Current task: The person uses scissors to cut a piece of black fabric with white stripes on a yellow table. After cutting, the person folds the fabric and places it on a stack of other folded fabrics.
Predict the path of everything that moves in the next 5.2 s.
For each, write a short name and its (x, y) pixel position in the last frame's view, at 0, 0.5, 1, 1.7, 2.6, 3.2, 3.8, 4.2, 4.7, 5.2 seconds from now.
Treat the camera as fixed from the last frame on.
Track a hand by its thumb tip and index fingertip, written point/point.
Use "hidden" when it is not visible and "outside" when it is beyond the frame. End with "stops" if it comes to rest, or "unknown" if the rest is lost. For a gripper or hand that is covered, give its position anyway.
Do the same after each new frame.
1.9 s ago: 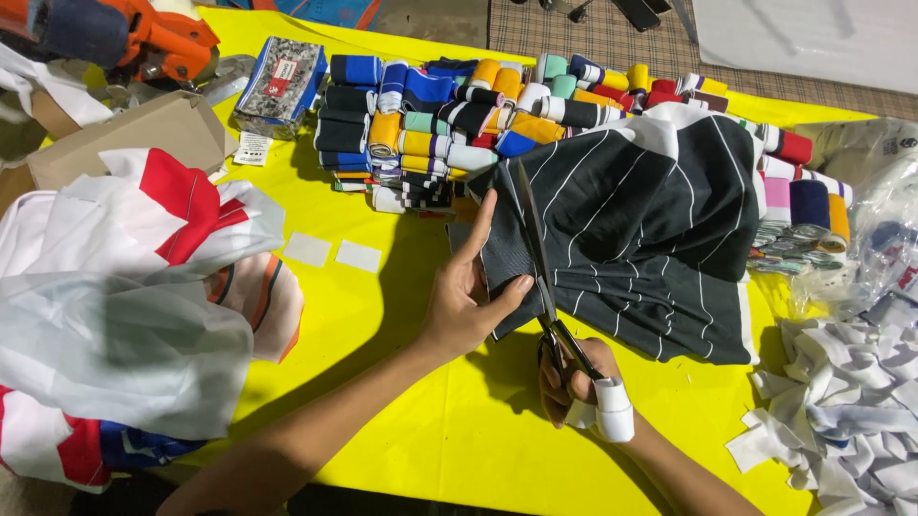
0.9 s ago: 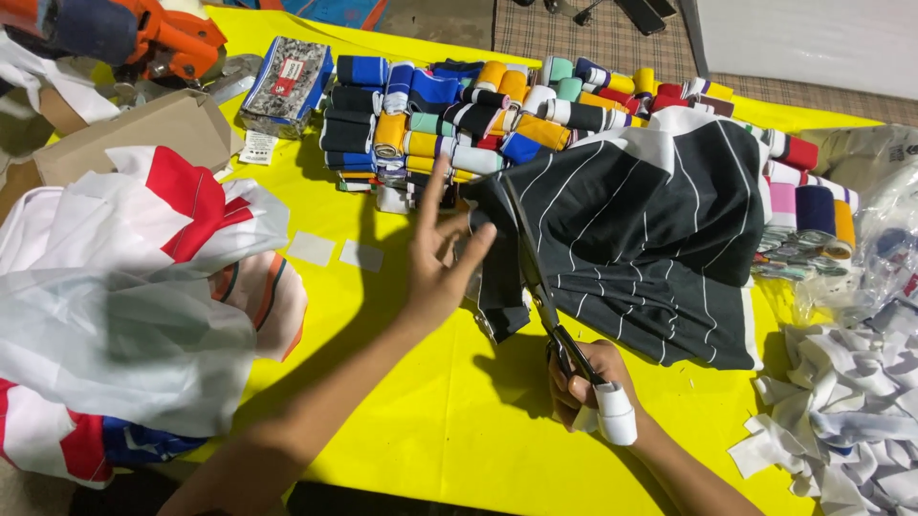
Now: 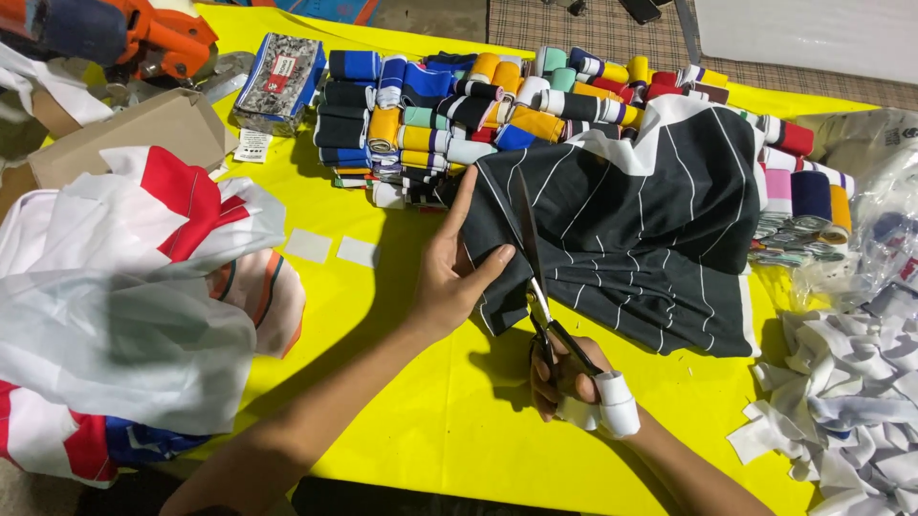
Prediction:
left hand: (510, 251)/(472, 170) (522, 268)/(472, 167) (520, 267)/(469, 165) (517, 267)/(475, 166) (518, 271)/(479, 169) (523, 278)/(480, 170) (525, 284)/(481, 173) (523, 283)/(480, 173) (505, 249)/(489, 177) (508, 257)/(489, 175)
right hand: (584, 385)/(550, 379) (567, 397)/(538, 391) (558, 396)/(543, 394) (577, 388)/(553, 385) (572, 387)/(550, 386) (570, 379)/(552, 383) (572, 375)/(555, 383) (559, 372)/(562, 383) (546, 365)/(571, 385) (577, 386)/(560, 388)

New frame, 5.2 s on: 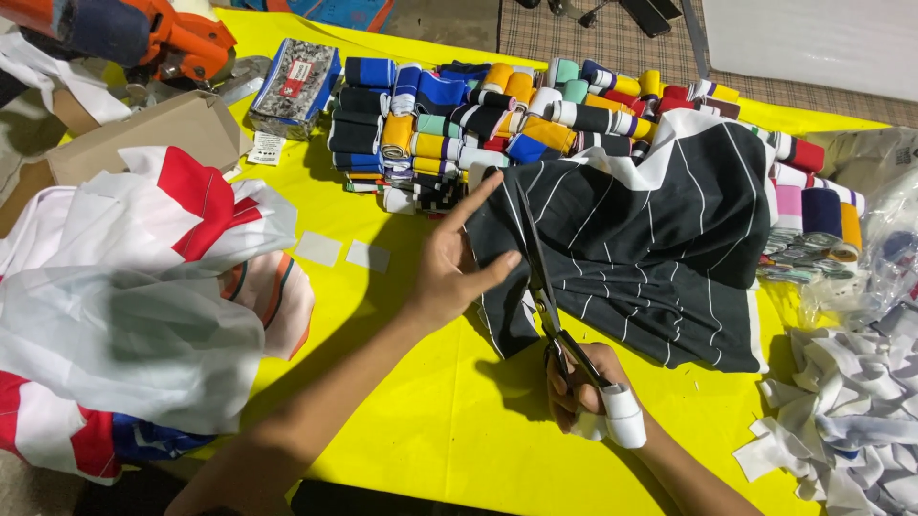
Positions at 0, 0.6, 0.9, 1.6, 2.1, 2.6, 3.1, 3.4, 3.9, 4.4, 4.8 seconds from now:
black fabric with white stripes: (648, 242) (649, 243) (649, 242) (648, 242) (647, 244) (645, 241) (642, 235) (633, 227) (631, 231) (635, 236) (636, 238)
left hand: (519, 264)/(502, 182) (524, 270)/(491, 172) (523, 269)/(488, 172) (525, 269)/(487, 170) (529, 278)/(491, 175) (528, 273)/(491, 173) (526, 265)/(486, 162) (525, 266)/(479, 157) (524, 272)/(479, 163) (528, 284)/(486, 170) (528, 286)/(487, 170)
right hand: (584, 393)/(566, 396) (583, 391)/(564, 393) (581, 390)/(562, 395) (576, 387)/(567, 396) (582, 389)/(563, 392) (566, 379)/(566, 394) (570, 373)/(556, 382) (574, 376)/(553, 384) (567, 380)/(551, 389) (549, 380)/(560, 390) (561, 376)/(559, 388)

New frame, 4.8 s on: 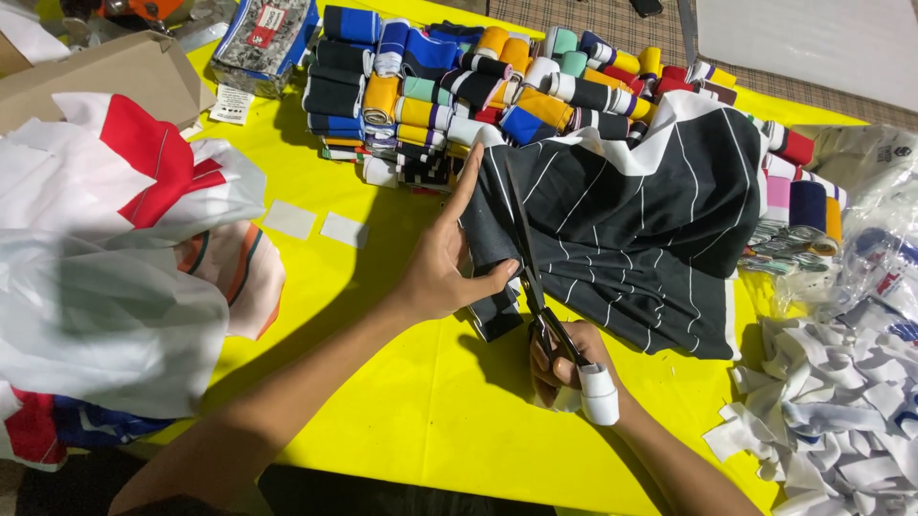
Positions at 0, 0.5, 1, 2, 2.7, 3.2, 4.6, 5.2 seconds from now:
left hand: (517, 272)/(480, 145) (501, 229)/(471, 137) (506, 238)/(471, 145) (507, 244)/(471, 142) (514, 253)/(473, 145) (518, 259)/(473, 144) (524, 265)/(481, 152) (529, 273)/(486, 158)
right hand: (544, 365)/(541, 376) (539, 374)/(547, 386) (557, 372)/(532, 379) (535, 373)/(534, 382) (542, 367)/(540, 374) (547, 374)/(531, 376) (563, 365)/(541, 371) (544, 362)/(542, 368)

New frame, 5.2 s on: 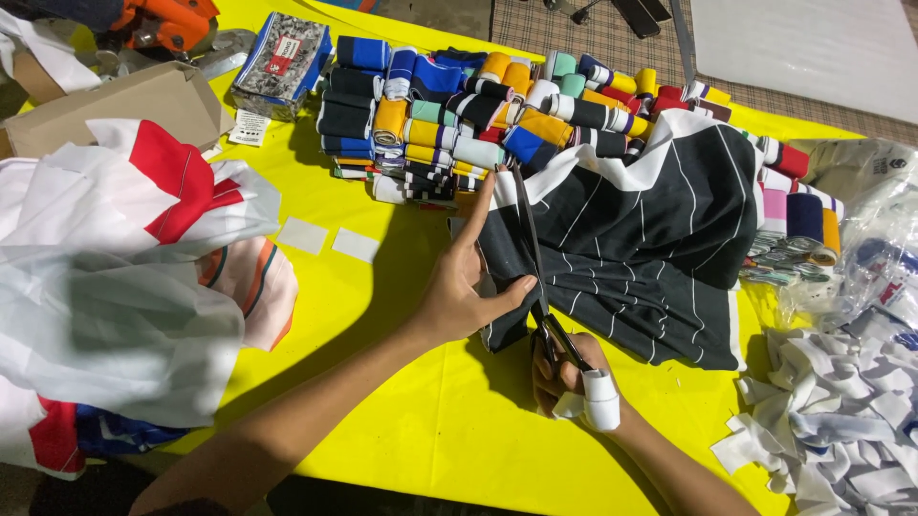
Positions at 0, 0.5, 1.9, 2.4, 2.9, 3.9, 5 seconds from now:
left hand: (534, 282)/(491, 173) (537, 291)/(497, 181) (514, 254)/(475, 175) (517, 259)/(479, 175) (520, 261)/(483, 176) (528, 273)/(493, 185) (483, 227)/(481, 190)
right hand: (550, 370)/(548, 378) (573, 371)/(549, 374) (573, 377)/(545, 377) (574, 374)/(547, 377) (569, 372)/(547, 381) (551, 377)/(544, 386) (594, 332)/(574, 356)

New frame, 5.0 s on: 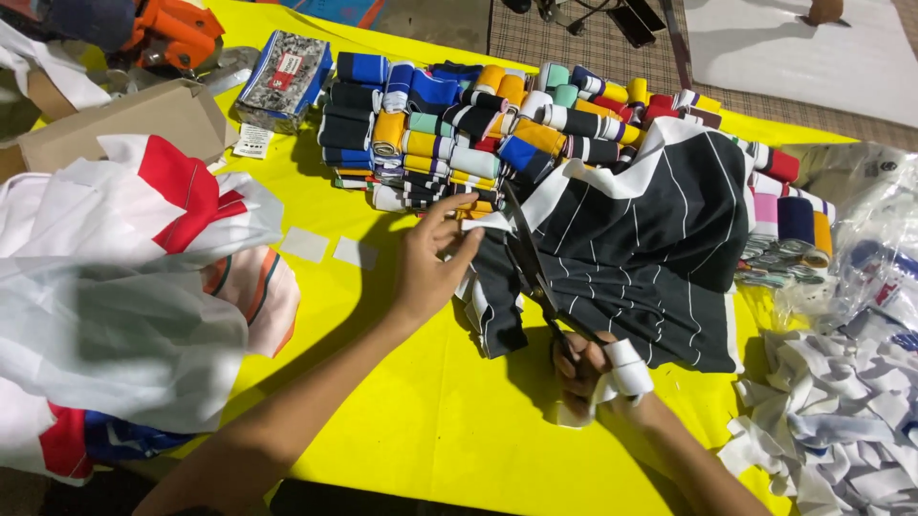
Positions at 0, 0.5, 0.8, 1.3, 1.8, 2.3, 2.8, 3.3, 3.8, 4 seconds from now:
large black scissors with white-wrapped handle: (545, 298) (559, 322) (566, 326) (591, 311) (574, 324) (576, 311) (569, 318) (573, 322) stops
left hand: (478, 234)/(475, 198) (447, 239)/(465, 237) (458, 233)/(461, 212) (462, 263)/(469, 224) (475, 292)/(498, 243) (471, 262)/(466, 237) (478, 289)/(498, 251) (477, 303)/(504, 260) stops
right hand: (590, 336)/(571, 361) (619, 370)/(595, 370) (623, 381)/(624, 393) (638, 359)/(659, 370) (632, 365)/(635, 378) (634, 356)/(625, 371) (631, 364)/(631, 379) (634, 364)/(635, 380) (631, 372)/(619, 353) (624, 376)/(636, 378)

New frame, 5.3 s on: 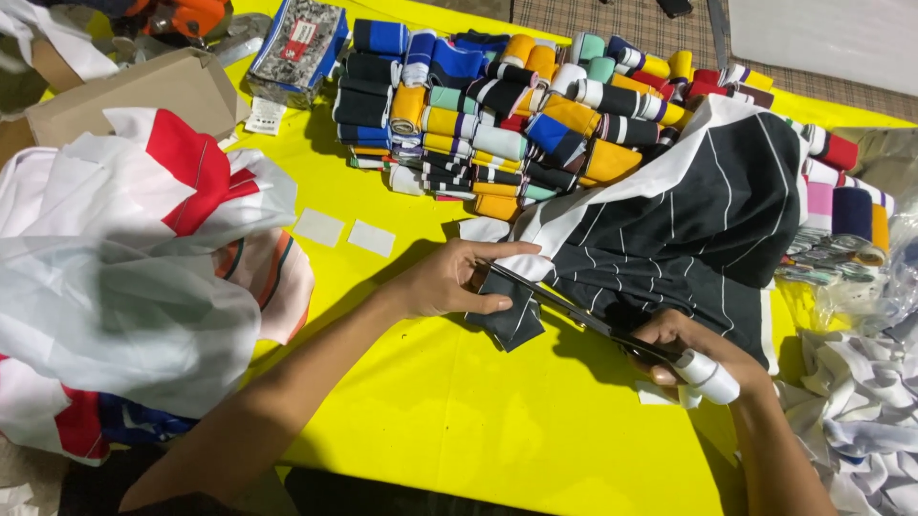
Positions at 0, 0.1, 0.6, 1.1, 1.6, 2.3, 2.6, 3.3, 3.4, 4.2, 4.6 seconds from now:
large black scissors with white-wrapped handle: (597, 325) (595, 323) (591, 321) (589, 322) (587, 322) (582, 318) (579, 313) (577, 314) (573, 310) (551, 259) (562, 283)
left hand: (509, 305)/(538, 251) (508, 304)/(537, 250) (509, 305)/(539, 247) (509, 308)/(539, 251) (509, 310)/(540, 250) (509, 310)/(540, 256) (511, 308)/(544, 256) (512, 310)/(545, 244) (512, 312)/(543, 246) (516, 339)/(524, 317) (530, 308)/(538, 279)
right hand: (652, 375)/(639, 362) (652, 374)/(641, 364) (647, 370)/(638, 357) (640, 376)/(658, 383) (643, 375)/(659, 381) (636, 373)/(650, 376) (637, 368)/(648, 376) (613, 360)/(628, 377) (614, 358)/(631, 375) (600, 333)/(603, 311) (579, 339)/(575, 293)

